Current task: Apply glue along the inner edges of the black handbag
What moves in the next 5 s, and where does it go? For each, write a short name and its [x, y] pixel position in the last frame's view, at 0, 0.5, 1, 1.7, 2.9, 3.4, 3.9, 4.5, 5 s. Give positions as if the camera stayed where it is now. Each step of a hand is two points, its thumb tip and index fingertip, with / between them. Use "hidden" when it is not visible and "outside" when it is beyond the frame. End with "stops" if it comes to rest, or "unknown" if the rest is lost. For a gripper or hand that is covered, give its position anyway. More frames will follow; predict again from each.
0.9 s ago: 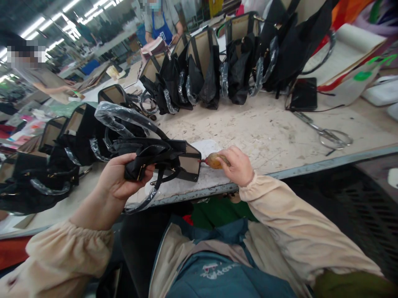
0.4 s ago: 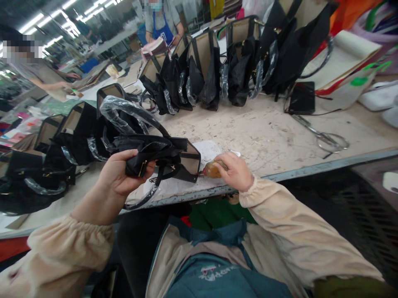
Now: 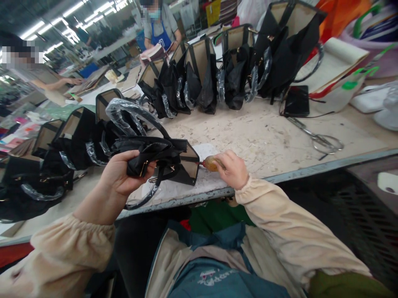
black handbag with tan side panels: [165, 160] [165, 157] [166, 155] [166, 154] [169, 151] stops
left hand: [142, 155]/[148, 151] [147, 150]/[152, 145] [148, 147]/[155, 143] [148, 146]/[154, 141] [158, 136]/[163, 131] [161, 133]/[166, 128] stops

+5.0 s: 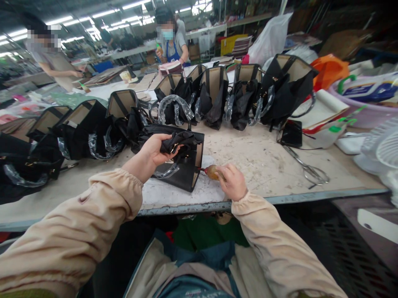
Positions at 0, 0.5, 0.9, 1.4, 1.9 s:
amber glue bottle with red nozzle: [213, 172] [216, 167] [217, 165] [215, 170] [219, 159]
right hand: [218, 173]/[215, 170] [222, 168]/[218, 166] [223, 167]/[219, 163] [220, 170]/[217, 167] [226, 160]/[224, 156]

